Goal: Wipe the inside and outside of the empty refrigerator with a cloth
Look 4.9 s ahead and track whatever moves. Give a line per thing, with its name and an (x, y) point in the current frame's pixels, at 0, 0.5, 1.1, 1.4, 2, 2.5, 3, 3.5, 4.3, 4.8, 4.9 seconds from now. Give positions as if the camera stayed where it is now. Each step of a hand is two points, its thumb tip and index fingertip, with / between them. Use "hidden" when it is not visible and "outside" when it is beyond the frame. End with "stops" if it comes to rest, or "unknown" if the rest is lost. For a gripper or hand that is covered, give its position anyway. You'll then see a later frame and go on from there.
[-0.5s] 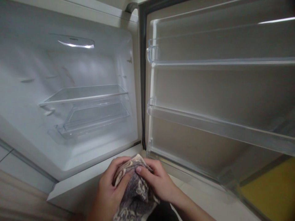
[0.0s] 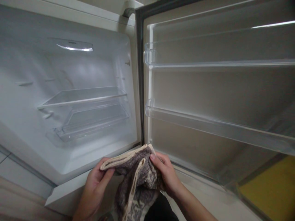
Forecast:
grey-brown patterned cloth: (136, 180) (117, 181) (116, 188) (131, 191) (130, 196) (127, 195) (130, 195) (127, 192) (127, 189) (130, 186) (130, 182)
left hand: (117, 165)/(117, 164) (100, 159)/(96, 155) (116, 175)/(112, 165) (116, 176)/(108, 175) (118, 185)/(122, 189) (120, 195)/(127, 189) (114, 188)/(122, 190) (116, 190)/(124, 191) (124, 181)/(124, 179) (124, 182)/(127, 182) (121, 181)/(124, 179)
right hand: (151, 154)/(144, 161) (131, 200)/(134, 192) (137, 182)/(141, 185) (132, 184)/(131, 181) (131, 180)/(132, 175) (130, 187)/(129, 182) (137, 176)/(139, 181) (136, 170)/(136, 173) (131, 181)/(130, 171) (136, 175)/(134, 172) (138, 171)/(136, 167)

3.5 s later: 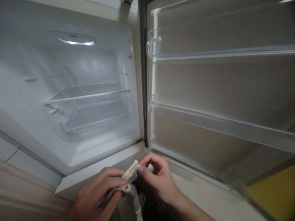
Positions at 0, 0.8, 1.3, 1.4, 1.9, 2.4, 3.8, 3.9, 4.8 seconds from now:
grey-brown patterned cloth: (129, 187) (130, 185) (133, 181) (133, 178) (121, 190) (126, 172) (183, 135) (185, 135) (170, 147)
left hand: (118, 185)/(127, 186) (126, 176)/(127, 175) (127, 177)/(129, 177) (123, 176)/(127, 174) (125, 181)/(126, 174) (96, 170)/(114, 156) (170, 127)/(169, 123) (170, 126)/(169, 122) (157, 162)/(159, 160)
right hand: (138, 166)/(139, 169) (134, 177)/(133, 167) (139, 171)/(136, 168) (141, 167)/(138, 163) (138, 168)/(136, 158) (126, 143)/(134, 132) (190, 139)/(191, 135) (173, 143)/(172, 132) (168, 155)/(163, 153)

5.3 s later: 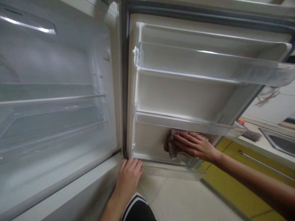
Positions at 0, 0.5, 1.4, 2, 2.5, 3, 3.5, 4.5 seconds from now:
grey-brown patterned cloth: (182, 144) (147, 137) (178, 156) (147, 142) (184, 141) (178, 152) (207, 126) (182, 122)
right hand: (182, 150)/(175, 143) (142, 138)/(136, 129) (177, 158)/(173, 156) (147, 142)/(142, 139) (192, 138)/(183, 135) (187, 159)/(180, 156) (206, 125)/(199, 119) (184, 128)/(190, 119)

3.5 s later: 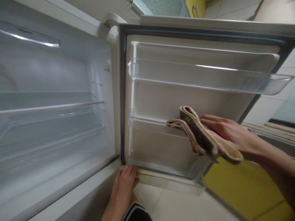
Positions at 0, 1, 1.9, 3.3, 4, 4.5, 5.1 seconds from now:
grey-brown patterned cloth: (203, 135) (178, 131) (180, 131) (158, 128) (214, 137) (211, 136) (184, 132)
left hand: (131, 176)/(137, 173) (134, 179)/(140, 174) (136, 178)/(141, 173) (135, 180)/(138, 176) (135, 179)/(137, 180) (135, 179)/(140, 174) (135, 178)/(141, 173)
right hand: (201, 135)/(195, 127) (180, 137)/(185, 128) (177, 133)/(186, 132) (156, 132)/(162, 128) (207, 139)/(219, 136) (203, 138)/(218, 136) (179, 134)/(192, 134)

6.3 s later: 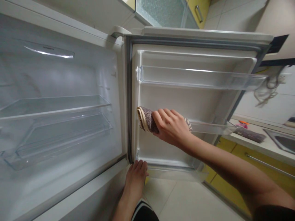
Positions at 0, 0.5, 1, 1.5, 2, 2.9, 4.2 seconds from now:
grey-brown patterned cloth: (154, 121) (185, 123) (153, 118) (153, 117) (192, 124) (164, 123) (173, 127)
right hand: (155, 125)/(158, 120) (185, 133)/(189, 125) (150, 126)/(143, 113) (147, 124)/(143, 116) (192, 132)/(194, 124) (162, 126)/(163, 122) (171, 128)/(174, 121)

